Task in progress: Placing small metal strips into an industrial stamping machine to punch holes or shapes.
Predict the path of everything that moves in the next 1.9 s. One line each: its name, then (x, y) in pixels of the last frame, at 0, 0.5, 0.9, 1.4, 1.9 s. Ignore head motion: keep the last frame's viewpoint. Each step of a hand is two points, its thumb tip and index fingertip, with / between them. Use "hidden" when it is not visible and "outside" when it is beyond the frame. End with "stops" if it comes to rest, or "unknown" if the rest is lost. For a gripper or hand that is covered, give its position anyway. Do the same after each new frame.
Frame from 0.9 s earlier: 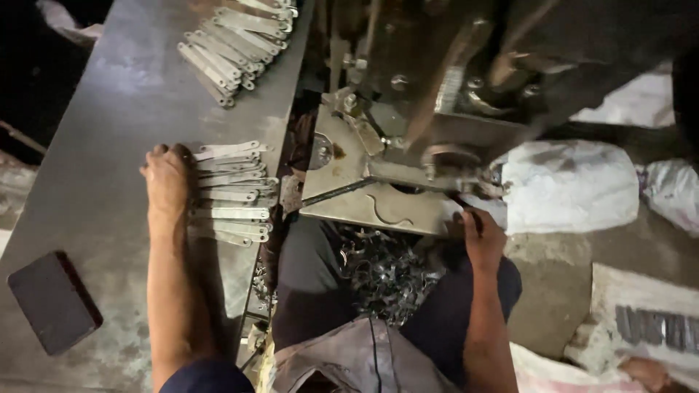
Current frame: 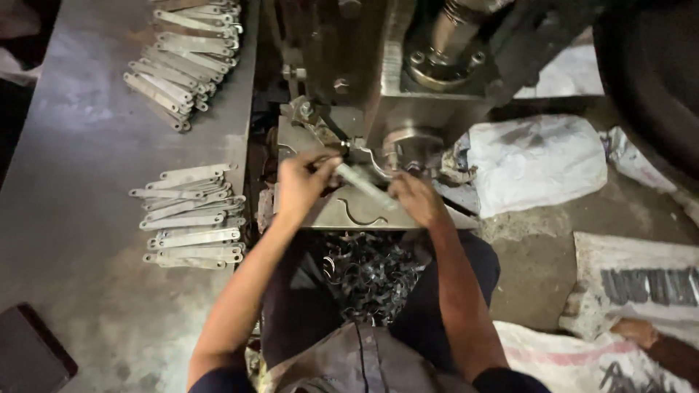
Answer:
curved metal clamp strip: (372, 160) (358, 223) hidden hidden hidden
left hand: (338, 162)/(336, 154) (362, 157)/(358, 150) (240, 173)/(242, 155) (172, 173)/(176, 165) (274, 162)/(280, 150)
right hand: (385, 180)/(396, 173) (435, 157)/(447, 146) (459, 190)/(462, 185) (443, 207)/(448, 205) (399, 199)/(404, 182)

